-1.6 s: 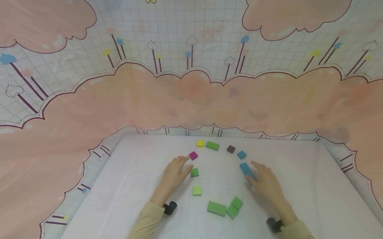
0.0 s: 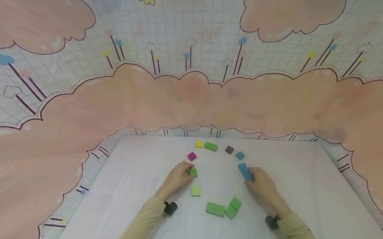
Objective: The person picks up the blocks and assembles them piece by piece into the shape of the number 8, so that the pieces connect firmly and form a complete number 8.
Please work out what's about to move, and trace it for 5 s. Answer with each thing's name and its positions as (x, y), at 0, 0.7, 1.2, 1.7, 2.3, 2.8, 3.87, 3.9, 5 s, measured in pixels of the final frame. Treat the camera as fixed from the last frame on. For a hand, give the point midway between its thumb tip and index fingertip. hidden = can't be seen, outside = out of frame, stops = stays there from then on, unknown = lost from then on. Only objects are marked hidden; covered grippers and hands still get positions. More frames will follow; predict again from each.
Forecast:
long blue block: (246, 173) (246, 173) (245, 172) (245, 170) (239, 168) (232, 168) (222, 165) (222, 165) (215, 168)
right hand: (243, 174) (244, 176) (244, 175) (244, 172) (237, 171) (230, 170) (220, 167) (220, 167) (213, 168)

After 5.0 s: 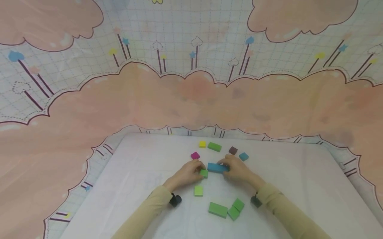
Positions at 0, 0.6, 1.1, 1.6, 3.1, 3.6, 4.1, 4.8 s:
right hand: (216, 169) (215, 168) (215, 168) (216, 169) (228, 174) (231, 184) (232, 194) (235, 202)

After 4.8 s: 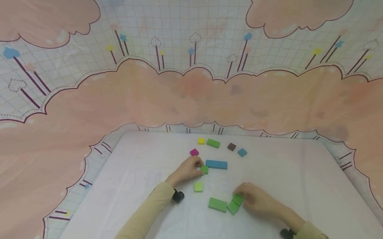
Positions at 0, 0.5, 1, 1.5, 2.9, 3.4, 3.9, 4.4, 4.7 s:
green square block: (238, 200) (237, 200) (238, 200) (237, 198) (234, 180) (232, 174) stops
right hand: (234, 197) (233, 198) (233, 199) (233, 196) (230, 179) (228, 174) (228, 172) stops

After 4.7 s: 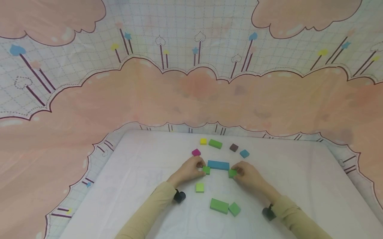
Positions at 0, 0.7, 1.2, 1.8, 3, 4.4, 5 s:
left hand: (201, 170) (201, 170) (202, 170) (201, 170) (196, 178) (194, 187) (194, 187)

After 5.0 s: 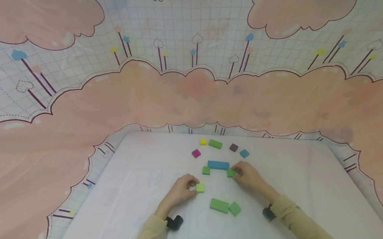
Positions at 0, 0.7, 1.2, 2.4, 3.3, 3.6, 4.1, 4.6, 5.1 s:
lime square block: (200, 188) (203, 185) (206, 182) (208, 179) stops
left hand: (194, 187) (197, 185) (199, 182) stops
right hand: (228, 172) (228, 172) (228, 172) (229, 172) (228, 173) (229, 172) (231, 173) (233, 175) (232, 184)

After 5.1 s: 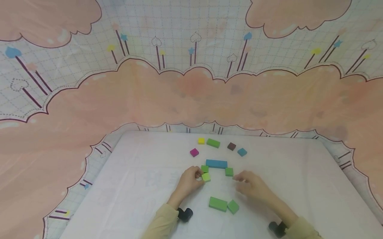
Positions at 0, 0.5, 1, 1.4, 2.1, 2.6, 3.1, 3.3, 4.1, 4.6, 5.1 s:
green square block: (233, 206) (233, 206) (233, 206) (233, 206) (233, 207) (233, 207) (233, 207) (235, 206) (235, 200) (234, 194) (233, 187)
right hand: (231, 182) (228, 193) (228, 201) (228, 204) (229, 205) (229, 205) (230, 206) (231, 205) (232, 198) (232, 192) (231, 186)

